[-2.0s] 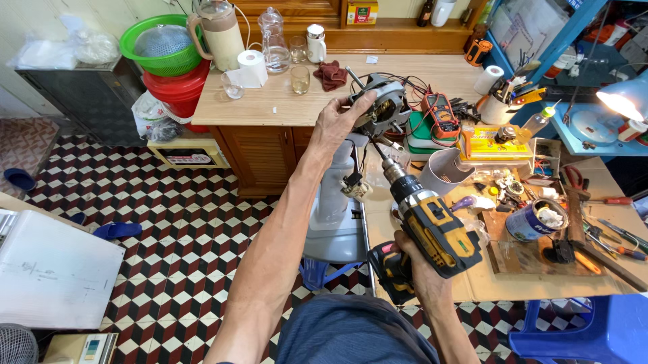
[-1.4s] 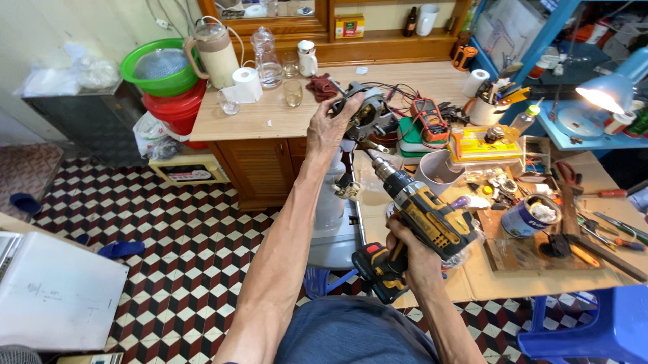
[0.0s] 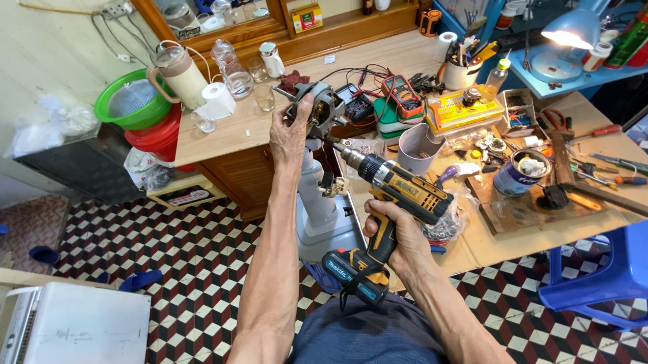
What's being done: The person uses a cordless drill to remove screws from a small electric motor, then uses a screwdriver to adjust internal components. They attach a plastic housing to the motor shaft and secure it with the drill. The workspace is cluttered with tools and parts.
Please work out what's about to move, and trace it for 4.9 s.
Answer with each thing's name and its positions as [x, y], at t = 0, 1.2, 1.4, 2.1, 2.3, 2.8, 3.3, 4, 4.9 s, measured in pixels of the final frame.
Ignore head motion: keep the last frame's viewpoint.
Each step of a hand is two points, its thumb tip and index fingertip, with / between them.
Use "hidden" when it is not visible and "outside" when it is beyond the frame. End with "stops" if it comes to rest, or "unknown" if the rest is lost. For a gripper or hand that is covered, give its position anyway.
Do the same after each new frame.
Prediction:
grey metal electric fan motor: [317, 109] [317, 110] [319, 109] [310, 115] [313, 110] [303, 119] [300, 137] [308, 139] [314, 118]
yellow and black cordless drill: [397, 205] [385, 203] [386, 202] [400, 251] [484, 265] [496, 226] [473, 215] [481, 196] [481, 196]
left hand: [309, 103]/[293, 107] [309, 104]/[297, 106] [308, 103]/[299, 107] [296, 103]/[293, 109] [297, 101]/[294, 103] [286, 107]/[282, 106] [269, 100]/[273, 109] [283, 98]/[284, 108] [335, 119]/[293, 100]
right hand: [375, 204]/[377, 196] [366, 207]/[365, 197] [364, 207]/[364, 201] [391, 262]/[397, 246] [457, 269]/[464, 260] [481, 227]/[476, 223] [469, 223]/[483, 229] [423, 198]/[427, 197] [366, 128]/[360, 127]

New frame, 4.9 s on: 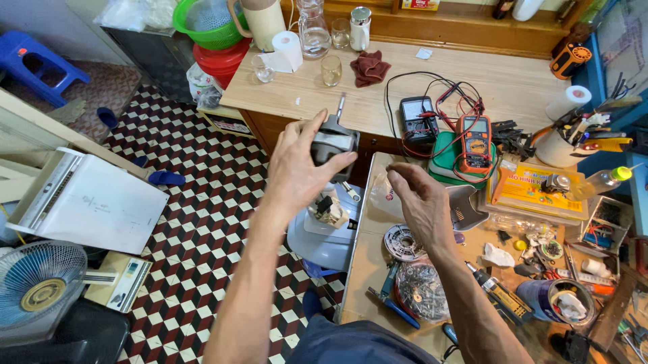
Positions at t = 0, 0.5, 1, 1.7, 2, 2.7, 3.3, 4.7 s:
grey metal electric fan motor: [333, 145] [324, 140] [326, 136] [326, 130] [321, 132] [306, 135] [324, 136] [329, 137]
purple-handled screwdriver: [456, 239] [456, 239] [456, 239] [456, 239] [456, 239] [456, 239] [488, 277] [392, 153]
left hand: [354, 159]/[321, 110] [336, 175]/[313, 103] [330, 172]/[324, 95] [334, 168]/[328, 95] [330, 165]/[321, 102] [325, 160]/[315, 104] [339, 168]/[321, 101] [342, 171]/[322, 112]
right hand: [394, 176]/[392, 167] [379, 124]/[370, 124] [378, 124]/[377, 142] [470, 136]/[450, 146] [477, 252]/[476, 250] [465, 248]/[462, 238] [492, 308]/[483, 300] [402, 159]/[422, 129]

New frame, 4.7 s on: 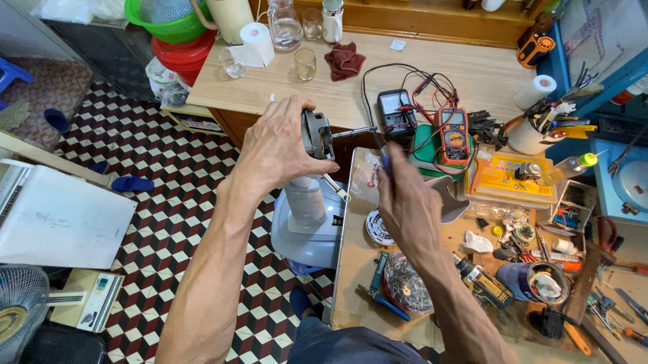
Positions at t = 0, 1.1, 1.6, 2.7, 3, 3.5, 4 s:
purple-handled screwdriver: [383, 152] [447, 289] stops
right hand: [393, 157]/[411, 126] [378, 132]/[365, 142] [368, 129]/[379, 162] [374, 137]/[374, 151] [374, 138]/[373, 149] [372, 133]/[370, 145] [370, 136]/[370, 153]

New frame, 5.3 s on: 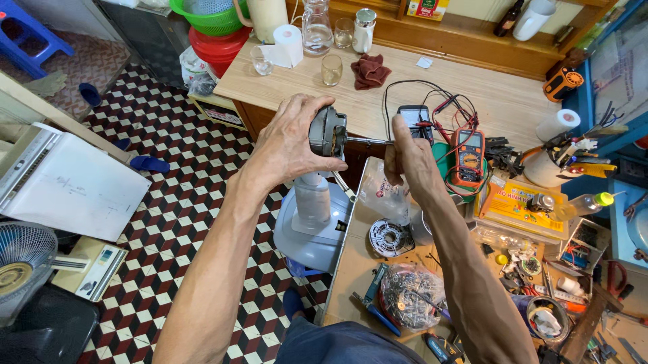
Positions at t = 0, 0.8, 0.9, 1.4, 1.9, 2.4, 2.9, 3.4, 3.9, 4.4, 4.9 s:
grey metal electric fan motor: [328, 133] [328, 133] [329, 133] [328, 129] [335, 131] [338, 144] [339, 148] [341, 152] [341, 151] [343, 151] [333, 151]
purple-handled screwdriver: [438, 308] [438, 308] [438, 308] [438, 308] [438, 308] [439, 307] [446, 270] [366, 220] [368, 210] [373, 209] [365, 203]
left hand: [339, 172]/[327, 97] [339, 172]/[328, 98] [339, 171]/[329, 97] [342, 169]/[331, 94] [331, 166]/[333, 110] [348, 135]/[312, 95] [333, 101]/[328, 112] [344, 109]/[330, 101] [344, 109]/[335, 98] [350, 114]/[331, 79] [346, 126]/[356, 130]
right hand: [398, 120]/[392, 165] [386, 137]/[386, 151] [386, 136]/[386, 149] [398, 119]/[393, 164] [477, 297]/[478, 297] [432, 316]/[434, 303] [439, 285]/[450, 255] [362, 241]/[376, 215] [367, 233]/[382, 209] [378, 227]/[391, 199] [373, 226]/[388, 204]

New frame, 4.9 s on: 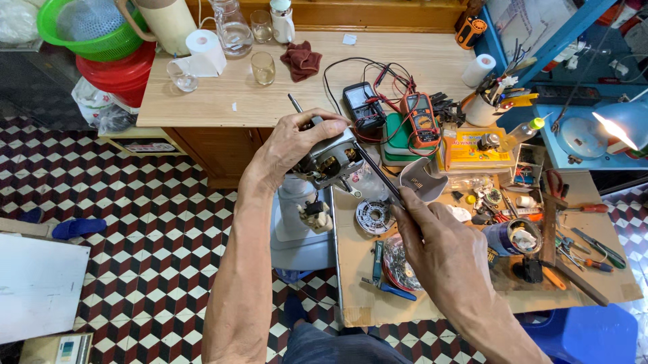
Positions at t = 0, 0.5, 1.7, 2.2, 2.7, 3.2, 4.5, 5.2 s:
grey metal electric fan motor: [330, 154] [329, 154] [337, 141] [334, 140] [335, 139] [335, 138] [335, 140] [334, 144]
purple-handled screwdriver: [397, 197] [394, 197] [367, 214] [358, 208] [367, 202] [370, 207] [366, 214] [422, 237]
left hand: [339, 126]/[345, 126] [340, 128]/[345, 128] [340, 112]/[343, 125] [336, 110]/[342, 118] [340, 110]/[345, 118] [338, 108]/[344, 115] [333, 108]/[333, 116] [336, 108]/[332, 124]
right hand: [399, 215]/[404, 190] [404, 211]/[405, 194] [374, 236]/[377, 206] [371, 239]/[368, 205] [382, 235]/[374, 197] [393, 238]/[368, 200] [370, 224]/[377, 206] [416, 249]/[411, 242]

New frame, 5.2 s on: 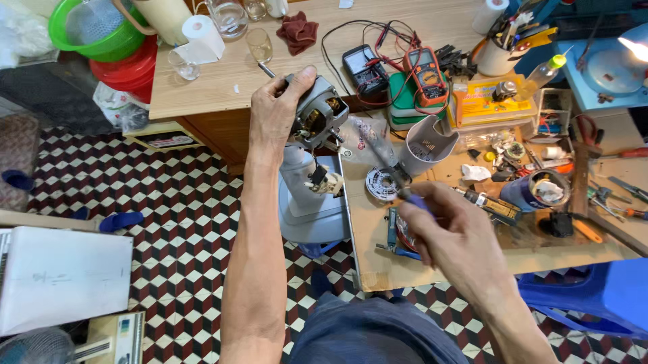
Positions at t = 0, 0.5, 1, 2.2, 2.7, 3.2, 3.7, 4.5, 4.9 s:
grey metal electric fan motor: [316, 109] [304, 112] [283, 127] [287, 128] [285, 127] [306, 127] [321, 117] [323, 115] [318, 110]
purple-handled screwdriver: [401, 190] [379, 179] [374, 176] [389, 173] [385, 173] [385, 166] [389, 156] [386, 148] [400, 188]
left hand: [310, 71]/[312, 89] [294, 71]/[297, 82] [271, 84]/[275, 89] [273, 86]/[278, 94] [271, 84]/[274, 91] [298, 96]/[300, 89] [315, 93]/[322, 86] [317, 91]/[320, 97] [311, 81]/[318, 91]
right hand: [402, 205]/[400, 199] [381, 186]/[370, 168] [386, 185]/[365, 169] [397, 180]/[384, 158] [393, 180]/[377, 162] [393, 173]/[388, 166] [393, 166]/[389, 151] [394, 152]/[385, 155] [411, 188]/[402, 186]

